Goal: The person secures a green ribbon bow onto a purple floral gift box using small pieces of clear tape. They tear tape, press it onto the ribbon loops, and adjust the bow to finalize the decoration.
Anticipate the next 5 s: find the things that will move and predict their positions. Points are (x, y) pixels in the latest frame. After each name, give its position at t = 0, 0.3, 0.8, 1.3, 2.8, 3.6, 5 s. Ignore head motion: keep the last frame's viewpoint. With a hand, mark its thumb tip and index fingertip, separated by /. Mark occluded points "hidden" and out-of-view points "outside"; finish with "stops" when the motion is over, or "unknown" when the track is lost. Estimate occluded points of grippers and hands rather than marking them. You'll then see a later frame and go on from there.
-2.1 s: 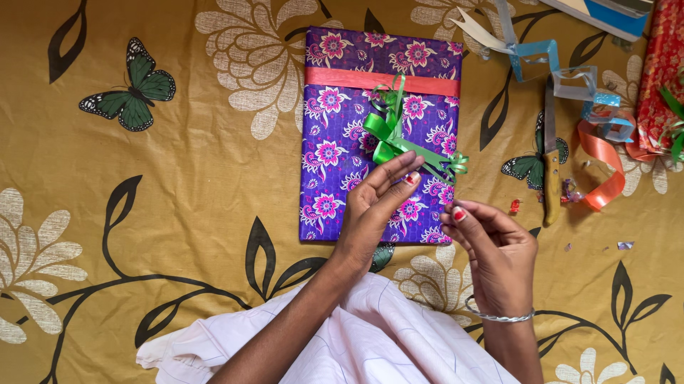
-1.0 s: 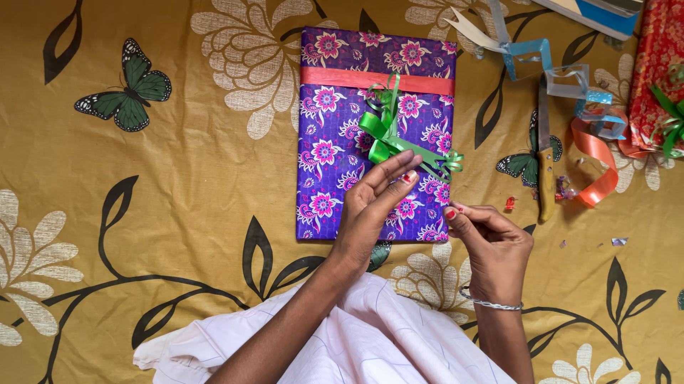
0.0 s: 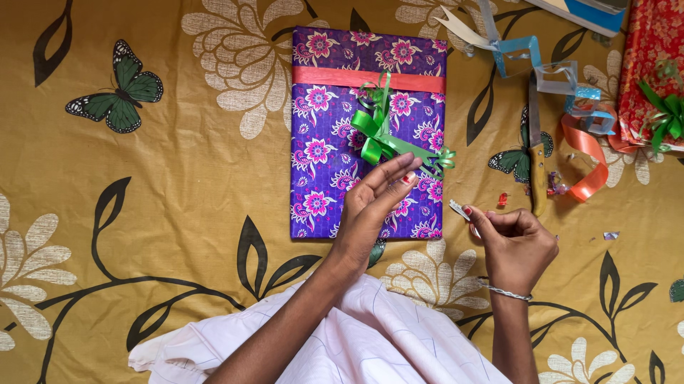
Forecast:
right hand: (477, 208)/(486, 215) (489, 209)/(494, 206) (497, 204)/(506, 204) (490, 198)/(495, 190) (460, 184)/(464, 181) (470, 204)/(462, 178) (460, 204)/(459, 175)

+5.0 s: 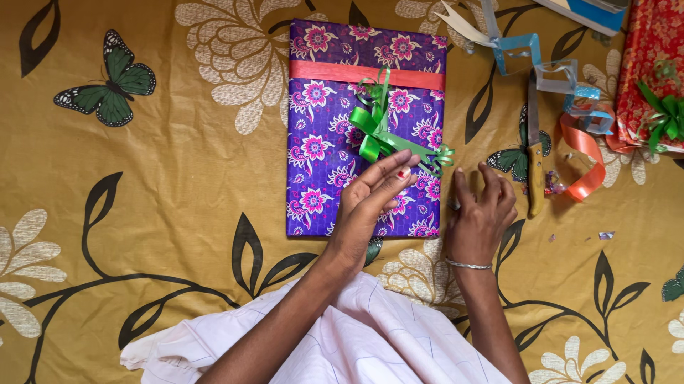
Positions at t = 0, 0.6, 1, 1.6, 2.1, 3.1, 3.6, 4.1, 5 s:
left hand: (403, 175)/(410, 152) (402, 174)/(410, 153) (403, 176)/(410, 155) (400, 175)/(409, 153) (400, 177)/(411, 155) (416, 187)/(423, 160) (414, 187)/(421, 159) (406, 182)/(417, 158) (396, 175)/(411, 155)
right hand: (456, 203)/(456, 173) (452, 220)/(447, 187) (464, 218)/(458, 184) (449, 208)/(451, 197) (442, 196)/(444, 188) (456, 196)/(445, 187) (439, 194)/(434, 184) (435, 195)/(432, 179) (432, 195)/(432, 182)

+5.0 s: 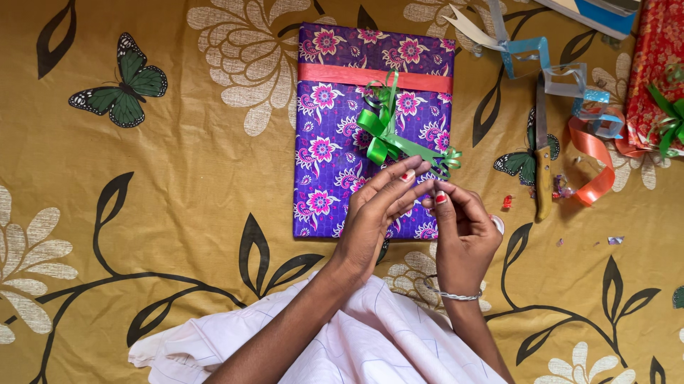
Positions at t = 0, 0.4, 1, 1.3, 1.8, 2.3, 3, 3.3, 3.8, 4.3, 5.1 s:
small piece of clear tape: (435, 185) (437, 186) (441, 190) (439, 192) (438, 197) (435, 197) (429, 194) (428, 193) (429, 193) (432, 194) (432, 199)
right hand: (440, 197)/(439, 184) (445, 196)/(442, 184) (444, 197)/(442, 191) (443, 200)/(439, 194) (440, 204)/(434, 198) (439, 202)/(435, 195) (433, 205)/(432, 193) (436, 205)/(431, 189) (433, 205)/(435, 190) (440, 201)/(433, 194) (435, 209)/(439, 196)

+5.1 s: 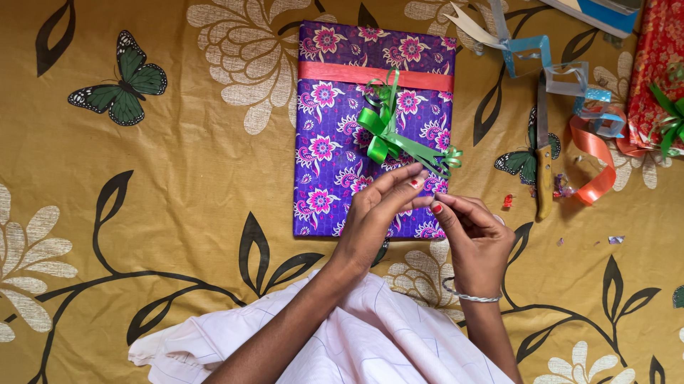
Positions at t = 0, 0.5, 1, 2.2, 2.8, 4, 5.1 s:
small piece of clear tape: (434, 198) (438, 196) (431, 192) (385, 147) hidden hidden hidden
left hand: (412, 183)/(422, 167) (406, 179)/(416, 162) (403, 178)/(413, 162) (373, 157)/(370, 129) (371, 134)/(369, 111) (366, 130)/(366, 116) (366, 130)/(367, 114)
right hand: (438, 209)/(441, 196) (446, 202)/(441, 196) (439, 206)/(438, 189) (391, 147)/(391, 138) (388, 147)/(390, 138) (380, 136)/(409, 117) (380, 143)/(386, 138)

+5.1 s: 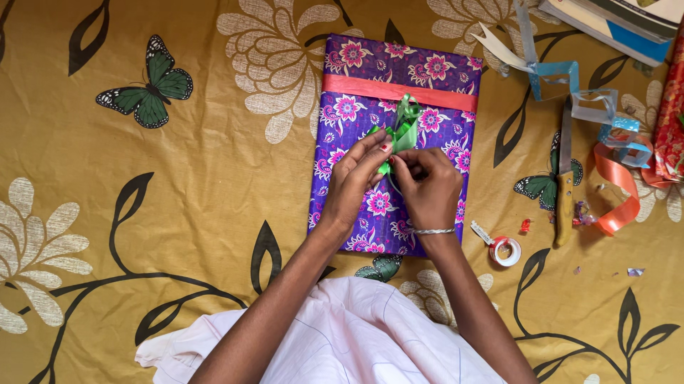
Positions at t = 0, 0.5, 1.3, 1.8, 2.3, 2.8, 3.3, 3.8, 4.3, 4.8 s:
left hand: (384, 147)/(384, 131) (381, 145)/(382, 128) (385, 148)/(384, 132) (385, 140)/(383, 119) (406, 142)/(391, 109) (389, 146)/(390, 93) (389, 142)/(387, 82) (393, 138)/(380, 82) (391, 141)/(380, 98) (384, 139)/(375, 101)
right hand: (396, 160)/(402, 156) (399, 149)/(413, 149) (401, 142)/(409, 139) (403, 142)/(417, 137) (406, 140)/(412, 138) (401, 141)/(410, 139) (401, 142)/(411, 140) (416, 140)/(421, 136) (390, 163)/(411, 149) (388, 170)/(411, 151)

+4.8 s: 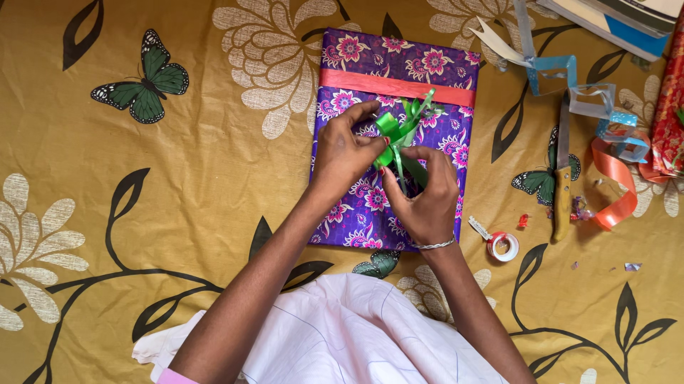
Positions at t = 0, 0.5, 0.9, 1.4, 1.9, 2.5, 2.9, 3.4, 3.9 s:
green ribbon bow: (395, 135) (402, 137) (394, 150) (402, 107) (394, 102) (400, 99) (404, 98) (423, 107) (413, 104)
left hand: (383, 140)/(373, 102) (387, 139)/(380, 107) (374, 77)/(377, 63) (377, 80)/(372, 69) (371, 88)/(362, 71) (363, 92)/(352, 72) (366, 87)/(353, 58) (436, 89)/(429, 61) (371, 113)/(369, 85)
right hand: (386, 170)/(410, 151) (407, 168)/(414, 150) (413, 160)/(401, 155) (417, 112)/(414, 110) (408, 99)/(414, 107) (413, 96)/(461, 77) (444, 77)/(453, 78) (464, 105)/(471, 103) (402, 131)/(422, 101)

